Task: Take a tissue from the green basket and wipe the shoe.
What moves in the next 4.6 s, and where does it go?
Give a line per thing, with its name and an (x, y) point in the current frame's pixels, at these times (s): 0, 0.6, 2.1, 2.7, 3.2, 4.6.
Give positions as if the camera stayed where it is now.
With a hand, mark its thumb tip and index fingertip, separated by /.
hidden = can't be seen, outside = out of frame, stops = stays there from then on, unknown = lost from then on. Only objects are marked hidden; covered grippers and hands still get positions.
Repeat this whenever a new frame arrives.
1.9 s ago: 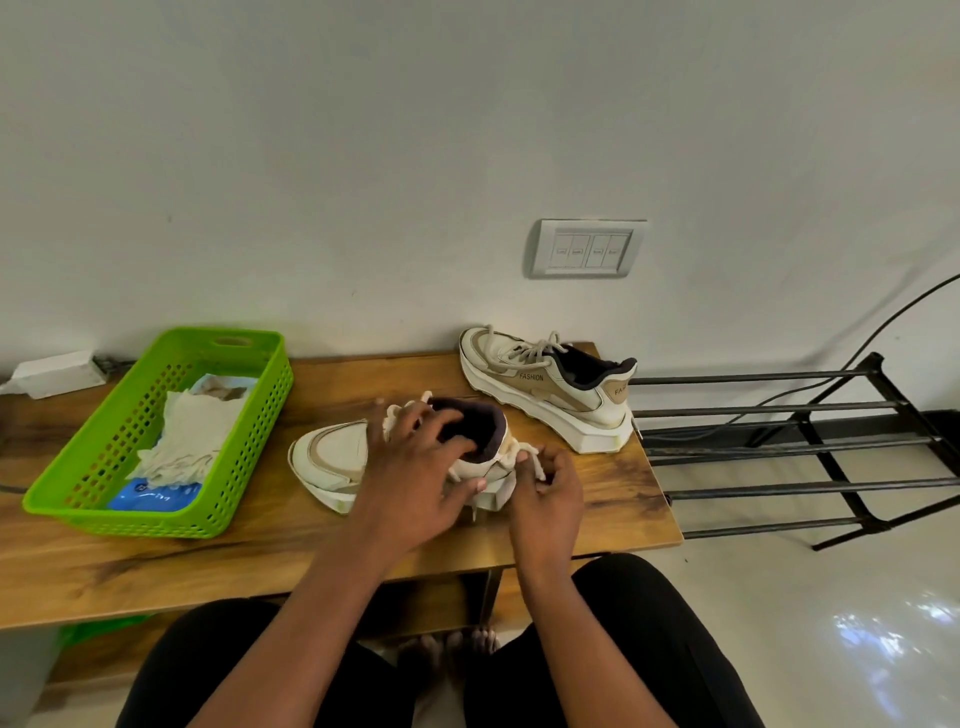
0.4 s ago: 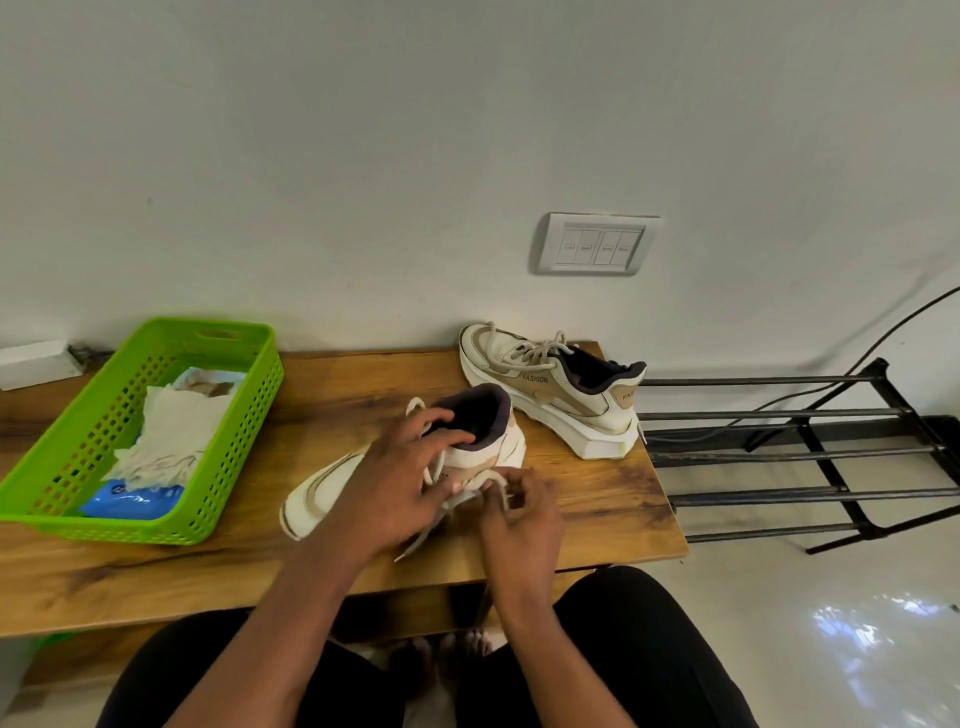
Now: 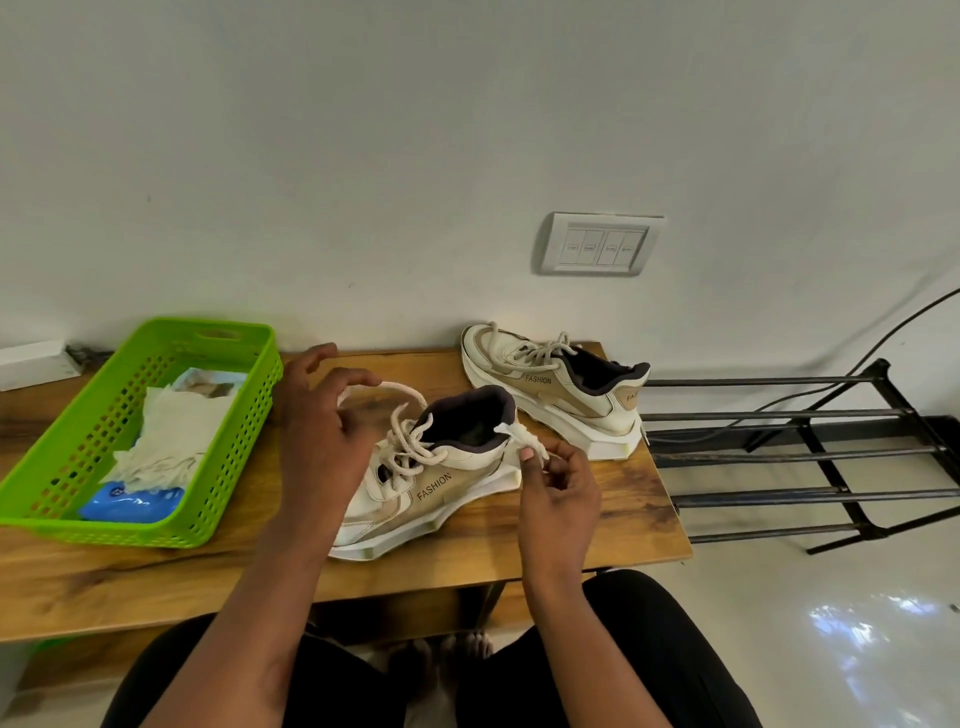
white and beige sneaker: (425, 473) (410, 475) (418, 471) (427, 471) (432, 473) (417, 451)
small crumpled white tissue: (525, 441) (458, 474) (461, 502) (425, 501) (432, 538) (424, 517)
left hand: (366, 406)/(390, 385) (454, 425)/(452, 448) (447, 416)/(436, 428) (437, 423)/(427, 434) (436, 419)/(428, 439) (424, 410)/(419, 430)
right hand: (532, 445)/(541, 437) (464, 467)/(460, 453) (462, 494)/(456, 498) (422, 507)/(416, 502) (432, 528)/(422, 528) (428, 514)/(418, 503)

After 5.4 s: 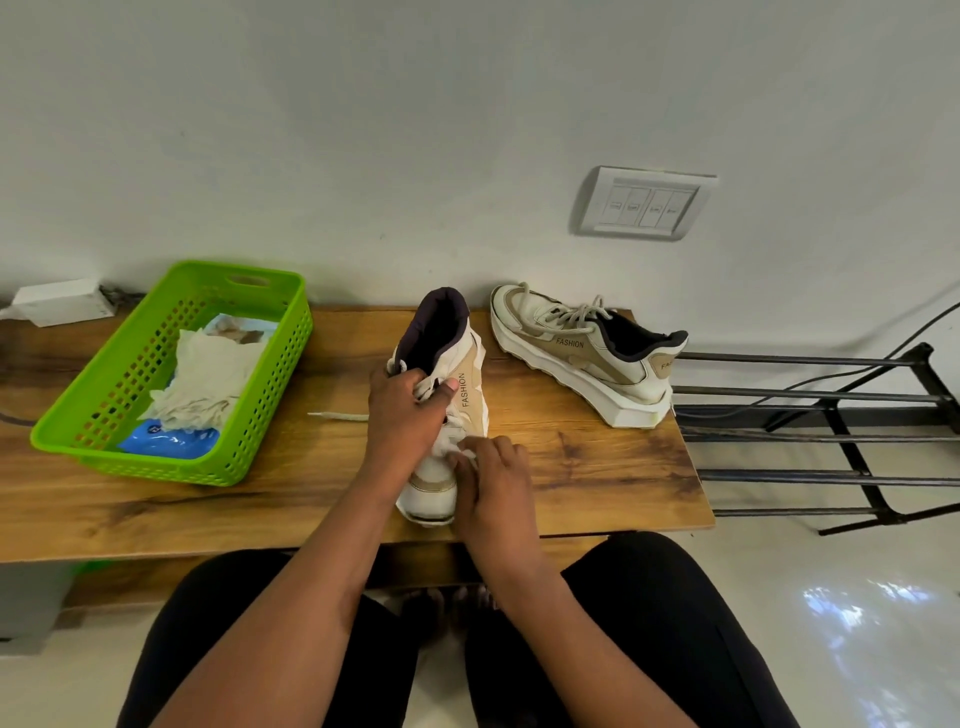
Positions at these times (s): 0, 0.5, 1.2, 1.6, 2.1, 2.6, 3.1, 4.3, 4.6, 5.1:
small crumpled white tissue: (454, 447) (439, 471) (443, 448) (442, 459) (469, 466) (483, 412) (477, 429) (550, 377) (540, 369) (511, 363)
left hand: (454, 378)/(438, 387) (453, 373)/(437, 385) (470, 403)/(433, 383) (476, 398)/(439, 392) (476, 399)/(439, 396) (476, 396)/(442, 395) (482, 398)/(436, 416) (472, 390)/(440, 410) (441, 375)/(431, 412) (425, 399)/(421, 405)
right hand: (457, 462)/(454, 455) (443, 478)/(438, 470) (466, 439)/(461, 423) (470, 439)/(465, 428) (492, 459)/(491, 445) (498, 413)/(496, 406) (487, 433)/(487, 427) (552, 381)/(553, 379) (540, 372)/(541, 373) (518, 373)/(516, 372)

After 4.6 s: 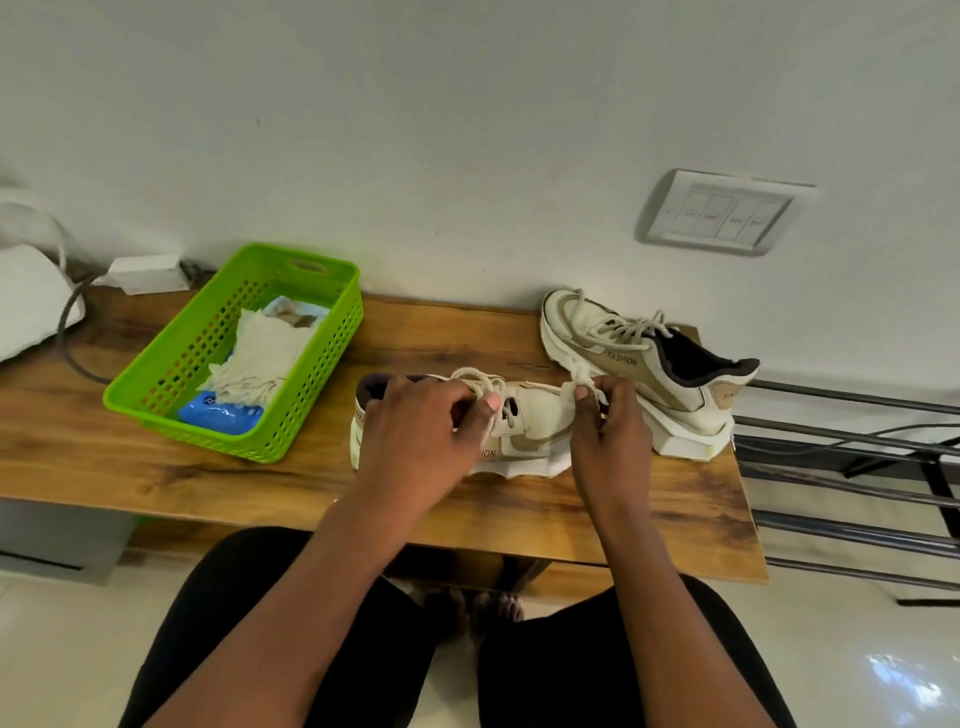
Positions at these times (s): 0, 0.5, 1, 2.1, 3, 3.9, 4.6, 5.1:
white and beige sneaker: (468, 423) (470, 425) (490, 421) (476, 427) (475, 420) (393, 353) (387, 372) (387, 372)
white and beige sneaker: (645, 368) (645, 368) (645, 368) (645, 368) (645, 368) (629, 363) (529, 384) (520, 397)
small crumpled white tissue: (585, 384) (555, 374) (572, 376) (462, 411) (463, 414) (639, 383) (576, 464) (542, 432)
left hand: (478, 380)/(465, 417) (461, 401)/(457, 407) (482, 393)/(479, 403) (460, 440)/(483, 422) (456, 441)/(479, 418) (435, 353)/(397, 348) (535, 431)/(497, 391) (532, 406)/(500, 407)
right hand: (585, 387)/(586, 389) (561, 386)/(559, 384) (576, 389)/(578, 394) (481, 392)/(478, 397) (481, 425)/(468, 419) (668, 391)/(672, 386) (586, 465)/(571, 451) (542, 433)/(544, 418)

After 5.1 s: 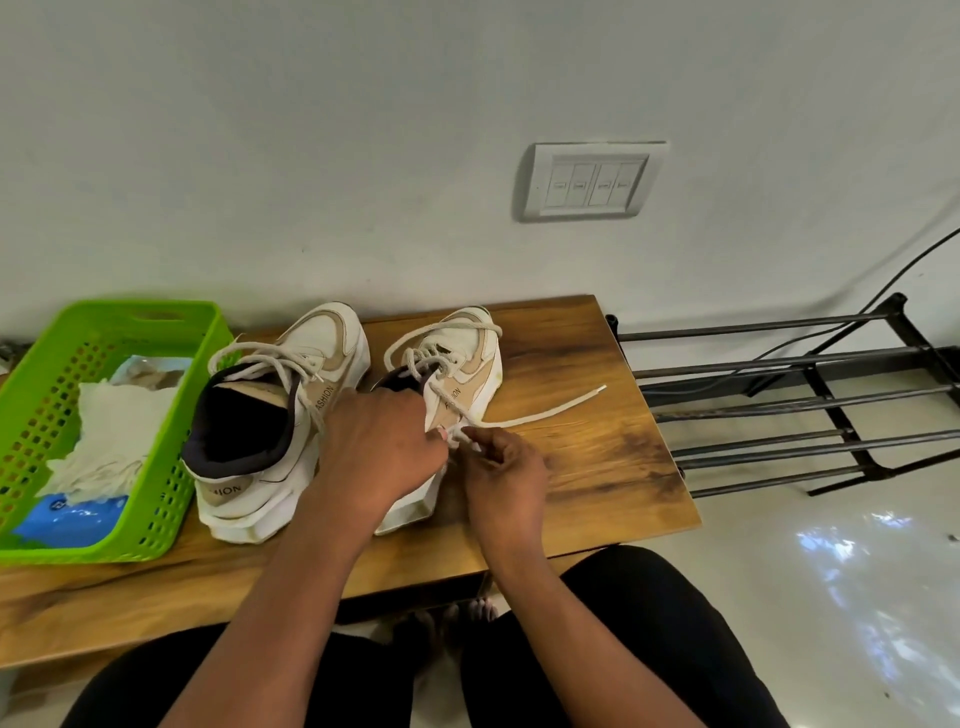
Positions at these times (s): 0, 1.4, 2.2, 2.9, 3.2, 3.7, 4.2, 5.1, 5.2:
white and beige sneaker: (435, 408) (407, 404) (423, 402) (439, 396) (454, 386) (484, 396) (474, 399) (501, 425) (496, 424)
small crumpled white tissue: (461, 441) (450, 455) (485, 402) (506, 427) (539, 426) (581, 464) (591, 439) (613, 401) (597, 425)
left hand: (444, 419)/(410, 428) (439, 399)/(412, 418) (472, 467)/(441, 428) (478, 441)/(466, 430) (518, 433)/(498, 412) (546, 446)/(511, 430) (544, 450)/(512, 420) (585, 434)/(556, 404) (579, 417)/(554, 392)
right hand: (461, 443)/(459, 427) (455, 458)/(446, 445) (481, 405)/(475, 392) (509, 442)/(507, 431) (541, 423)/(538, 420) (585, 451)/(590, 446) (595, 432)/(589, 421) (616, 406)/(617, 392) (599, 417)/(595, 406)

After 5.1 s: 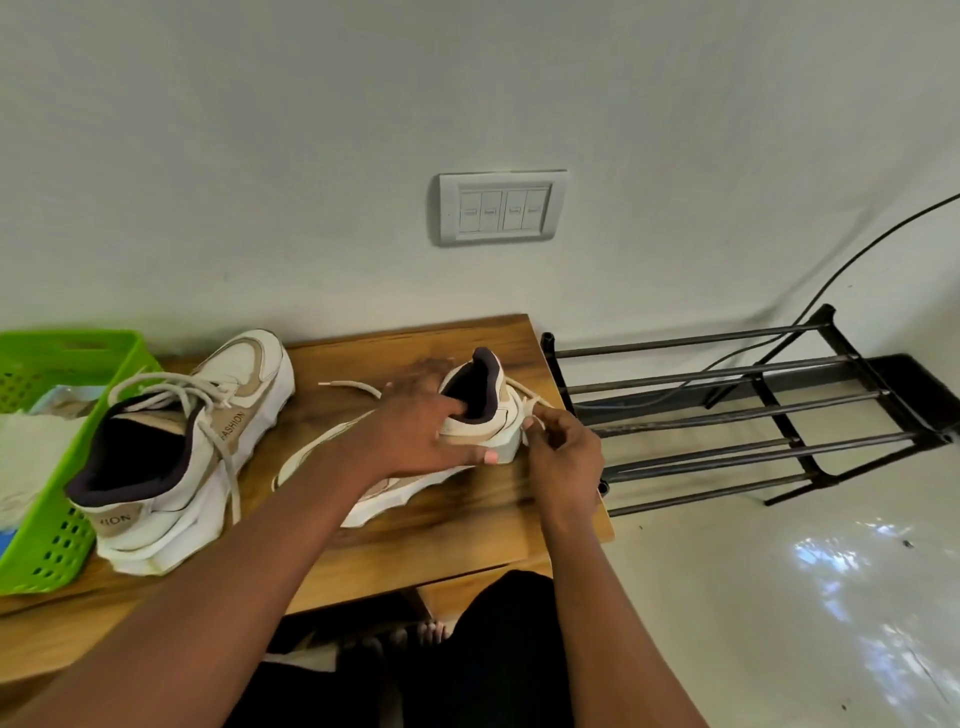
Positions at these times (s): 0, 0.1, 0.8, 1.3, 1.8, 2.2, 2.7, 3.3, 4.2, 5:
white and beige sneaker: (413, 443) (409, 442) (422, 452) (424, 452) (427, 445) (429, 446) (429, 445) (422, 444) (408, 430) (403, 420)
small crumpled white tissue: (526, 416) (511, 440) (476, 465) (520, 398) (478, 447) (509, 408) (493, 394) (473, 437) (455, 441) (460, 490)
left hand: (492, 450)/(473, 421) (488, 433)/(473, 409) (484, 418)/(468, 396) (484, 415)/(468, 397) (482, 394)/(459, 393) (484, 387)/(460, 387) (482, 387)/(463, 384) (478, 413)/(449, 382) (440, 379)/(412, 365) (429, 362)/(398, 369)
right hand: (528, 421)/(531, 407) (511, 432)/(509, 421) (493, 443)/(480, 433) (529, 408)/(525, 394) (480, 442)/(482, 437) (500, 412)/(501, 408) (495, 388)/(494, 383) (474, 444)/(469, 442) (455, 451)/(448, 448) (464, 492)/(465, 486)

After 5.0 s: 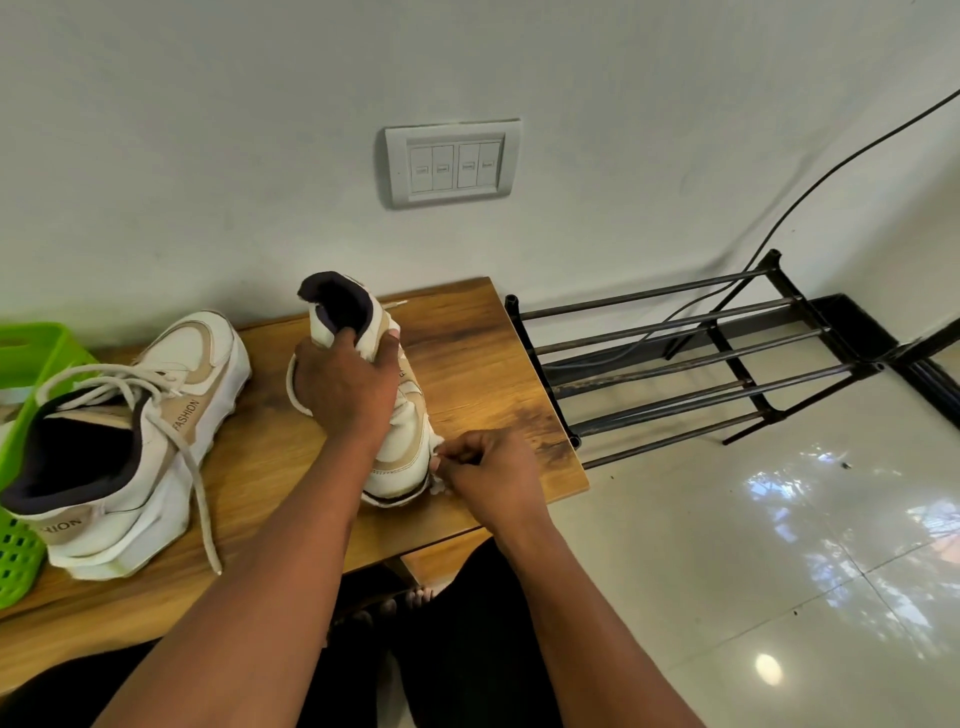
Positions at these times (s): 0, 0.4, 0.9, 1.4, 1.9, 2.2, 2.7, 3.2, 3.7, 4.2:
white and beige sneaker: (372, 393) (395, 391) (406, 389) (419, 411) (408, 420) (394, 419) (391, 415) (378, 417) (367, 405) (359, 411)
small crumpled white tissue: (437, 456) (462, 402) (515, 424) (539, 388) (511, 400) (450, 426) (462, 385) (440, 408) hidden hidden
left hand: (394, 331)/(362, 341) (436, 376)/(388, 337) (433, 381)/(367, 347) (441, 428)/(366, 403) (446, 414)/(421, 406) (431, 398)/(404, 399) (418, 387)/(393, 390) (406, 372)/(384, 386) (389, 363)/(373, 378) (381, 368)/(368, 382)
right hand: (442, 458)/(441, 452) (464, 413)/(461, 414) (519, 428)/(519, 423) (544, 391)/(547, 384) (510, 397)/(509, 395) (466, 421)/(459, 415) (464, 396)/(464, 394) (430, 434)/(420, 434) (414, 471)/(403, 469) (421, 466)/(412, 465)

